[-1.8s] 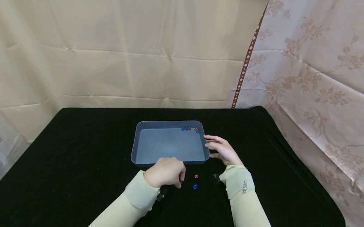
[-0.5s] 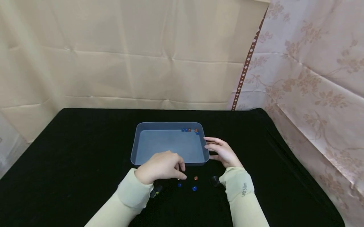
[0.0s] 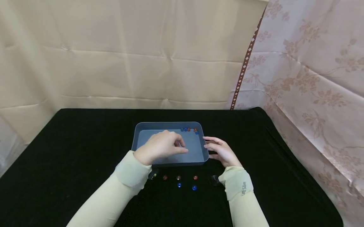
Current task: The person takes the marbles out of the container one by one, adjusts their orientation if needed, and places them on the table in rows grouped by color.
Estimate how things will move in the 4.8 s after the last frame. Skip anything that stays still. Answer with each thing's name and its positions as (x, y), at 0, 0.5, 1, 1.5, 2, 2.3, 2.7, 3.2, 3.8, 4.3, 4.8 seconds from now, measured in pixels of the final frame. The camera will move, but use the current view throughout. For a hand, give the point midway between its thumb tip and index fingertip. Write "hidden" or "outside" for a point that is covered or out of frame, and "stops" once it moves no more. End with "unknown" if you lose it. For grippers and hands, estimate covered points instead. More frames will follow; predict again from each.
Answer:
left hand: (186, 150) (185, 129) (185, 126) (184, 131) (183, 131) (183, 131) (182, 130) (183, 132) (183, 127) (185, 128) (187, 132)

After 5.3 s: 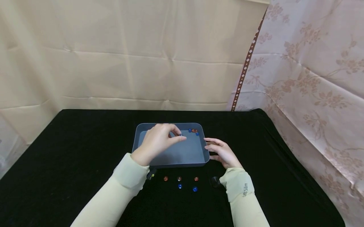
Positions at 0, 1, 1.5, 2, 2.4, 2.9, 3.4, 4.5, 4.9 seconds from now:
dark blue glass marble: (181, 135) (175, 156) (174, 168) hidden hidden hidden hidden hidden (166, 185)
left hand: (184, 137) (178, 159) (177, 172) (171, 188) (169, 188) (169, 189) (168, 189) (169, 187) (179, 171)

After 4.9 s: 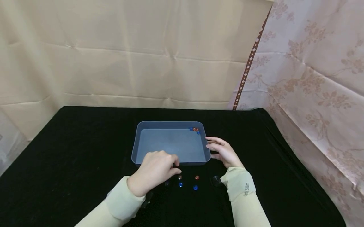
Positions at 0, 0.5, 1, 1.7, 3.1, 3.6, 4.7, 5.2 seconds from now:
blue glass marble: (191, 129) (191, 129) (191, 129) hidden hidden hidden (194, 124) (194, 121)
left hand: (180, 170) (186, 159) (195, 141) (205, 125) (194, 129) (193, 132) (195, 126) (196, 122)

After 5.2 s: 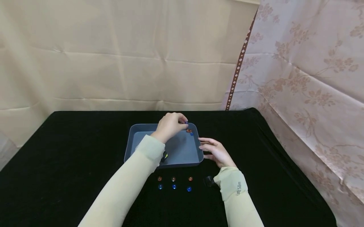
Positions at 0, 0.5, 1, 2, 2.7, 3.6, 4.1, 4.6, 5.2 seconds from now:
blue glass marble: (187, 122) (188, 124) (186, 127) (176, 149) (162, 167) (149, 181) (147, 183) (144, 184) (144, 185)
left hand: (188, 124) (189, 126) (188, 129) (179, 151) (164, 169) (151, 182) (149, 185) (147, 186) (146, 188)

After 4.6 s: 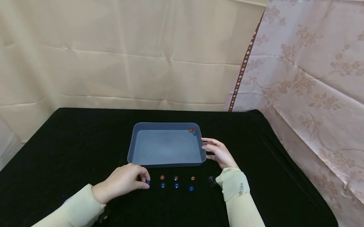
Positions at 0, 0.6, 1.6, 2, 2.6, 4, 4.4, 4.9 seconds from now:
left hand: (150, 185) (149, 187) (151, 170) (161, 156) (180, 133) (194, 128) (194, 129) (196, 131)

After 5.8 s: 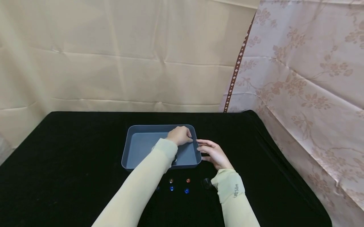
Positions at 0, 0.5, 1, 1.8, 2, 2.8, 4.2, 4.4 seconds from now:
blue glass marble: (190, 135) (191, 135) (193, 134) (193, 124) (192, 124) (184, 126) (146, 157) (144, 162)
left hand: (192, 139) (192, 140) (194, 136) (195, 125) (194, 125) (186, 128) (147, 160) (145, 165)

